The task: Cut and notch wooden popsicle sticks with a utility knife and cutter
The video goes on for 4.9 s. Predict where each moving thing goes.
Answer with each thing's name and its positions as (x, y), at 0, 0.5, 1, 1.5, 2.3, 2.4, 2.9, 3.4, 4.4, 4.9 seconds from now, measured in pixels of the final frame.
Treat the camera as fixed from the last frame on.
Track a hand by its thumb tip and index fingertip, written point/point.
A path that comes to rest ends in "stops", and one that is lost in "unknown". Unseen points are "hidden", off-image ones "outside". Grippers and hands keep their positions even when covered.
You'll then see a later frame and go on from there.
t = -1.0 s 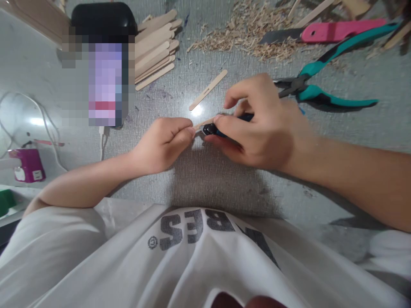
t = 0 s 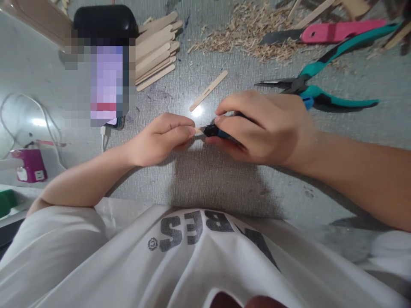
wooden popsicle stick: (199, 131) (203, 122) (208, 129) (205, 135) (210, 119) (211, 118) (202, 112) (199, 121) (210, 137) (211, 140)
blue utility knife: (238, 128) (234, 131) (233, 154) (229, 153) (243, 138) (244, 138) (276, 140) (239, 121) (233, 137) (235, 139)
left hand: (197, 129)/(176, 147) (199, 125)/(179, 145) (207, 140)/(180, 153) (208, 139)/(183, 156) (202, 128)/(205, 136) (201, 126)/(207, 133) (211, 123)/(197, 130) (213, 129)/(196, 138) (218, 150)/(200, 154) (216, 156)/(195, 156)
right hand: (210, 139)/(214, 127) (209, 141)/(217, 125) (214, 137)/(209, 136) (215, 136)/(215, 143) (223, 125)/(211, 112) (227, 122)/(213, 115) (223, 130)/(231, 136) (207, 145)/(228, 116) (206, 156)/(219, 125) (205, 153)/(226, 133)

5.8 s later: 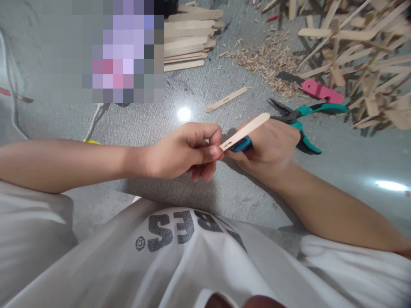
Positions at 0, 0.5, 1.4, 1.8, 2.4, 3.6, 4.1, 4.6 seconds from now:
wooden popsicle stick: (228, 143) (227, 132) (227, 143) (226, 148) (228, 148) (229, 151) stops
blue utility knife: (242, 144) (237, 143) (232, 136) (232, 140) (234, 140) (235, 144) stops
left hand: (241, 160)/(206, 154) (236, 142)/(210, 146) (215, 144)/(209, 154) (213, 148)/(208, 156) (218, 151)/(207, 155) (224, 157)/(213, 158) (225, 159)/(212, 159) (218, 156)/(212, 160)
right hand: (211, 153)/(229, 142) (211, 152)/(225, 140) (223, 138)/(228, 141) (222, 142)/(232, 144) (224, 149)/(229, 142) (222, 141)/(230, 143) (217, 150)/(225, 143) (228, 140)/(230, 145)

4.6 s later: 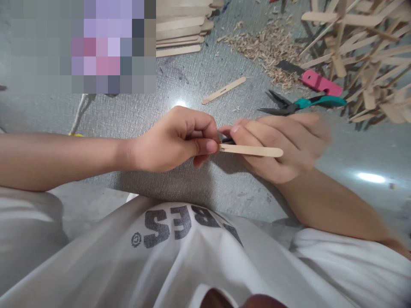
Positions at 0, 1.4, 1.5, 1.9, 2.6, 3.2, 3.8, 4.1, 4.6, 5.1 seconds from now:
wooden popsicle stick: (225, 148) (226, 147) (225, 144) (225, 135) (210, 109) (212, 113) (210, 115) (207, 114) (209, 108) (211, 118)
blue utility knife: (229, 139) (231, 140) (232, 141) (235, 143) (239, 146) (243, 151) (239, 163) (239, 162) (237, 156) (247, 161)
left hand: (213, 150)/(208, 155) (213, 147)/(204, 152) (214, 147)/(204, 151) (217, 142)/(208, 145) (203, 110)/(195, 127) (206, 116)/(197, 130) (205, 120)/(189, 135) (205, 119)/(191, 129) (204, 113)/(196, 123) (210, 123)/(211, 111)
right hand: (224, 133)/(226, 139) (218, 143)/(225, 142) (215, 145)/(221, 136) (209, 145)/(211, 128) (229, 119)/(220, 143) (223, 110)/(212, 132) (209, 112)/(199, 126) (207, 110)/(201, 126) (215, 108)/(214, 124) (204, 123)/(207, 133)

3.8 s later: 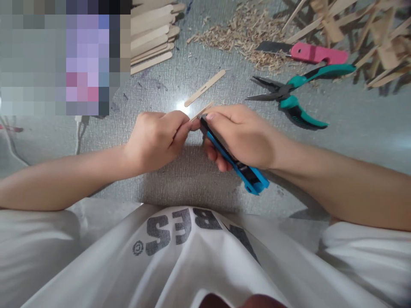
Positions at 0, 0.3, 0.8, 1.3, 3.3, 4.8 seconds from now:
left hand: (191, 123)/(179, 139) (192, 122)/(182, 133) (189, 116)/(185, 126) (195, 126)/(195, 113) (180, 114)/(178, 123) (175, 115)/(173, 126)
right hand: (194, 114)/(188, 129) (192, 113)/(189, 129) (199, 109)/(198, 126) (188, 127)/(193, 135) unknown

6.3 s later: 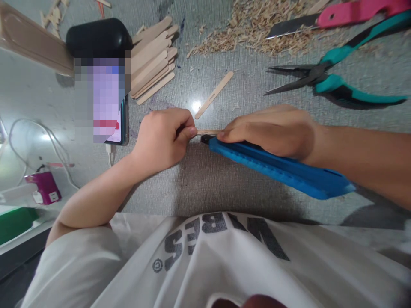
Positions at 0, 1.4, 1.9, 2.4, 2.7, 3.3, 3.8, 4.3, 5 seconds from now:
wooden popsicle stick: (204, 132) (204, 132) (203, 132) (201, 114) (208, 124) (218, 126) (217, 130) (214, 124) (213, 122)
blue utility knife: (278, 169) (286, 160) (292, 161) (361, 110) (309, 113) (275, 121) (275, 121) (294, 128) (274, 112)
left hand: (188, 130)/(186, 138) (187, 131)/(185, 139) (188, 130)/(185, 138) (210, 119)/(191, 131) (224, 130)/(199, 140) (225, 134)/(205, 140) (221, 136)/(202, 146) (216, 128)/(200, 142) (217, 129)/(199, 140)
right hand: (231, 142)/(212, 147) (232, 139)/(219, 147) (236, 140)/(217, 142) (266, 111)/(266, 90) (268, 107)/(245, 97) (254, 117)/(238, 104) (251, 122)/(241, 104) (241, 129)/(239, 106) (243, 108)/(231, 100)

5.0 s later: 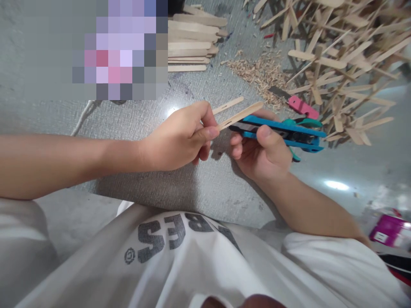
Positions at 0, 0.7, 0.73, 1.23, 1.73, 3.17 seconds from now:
wooden popsicle stick: (227, 123) (225, 121) (225, 121) (224, 122) (223, 122) (213, 112)
blue utility knife: (278, 133) (280, 143) (281, 142) (279, 131) (284, 131) (248, 165)
left hand: (226, 130)/(207, 133) (223, 127)/(207, 131) (223, 127)/(207, 131) (216, 131)/(207, 132) (210, 132)/(206, 132) (202, 109)/(199, 116)
right hand: (262, 121)/(250, 112) (245, 131)/(244, 116) (249, 129)/(246, 116) (262, 122)/(248, 111) (262, 121)/(248, 117) (223, 150)/(224, 160)

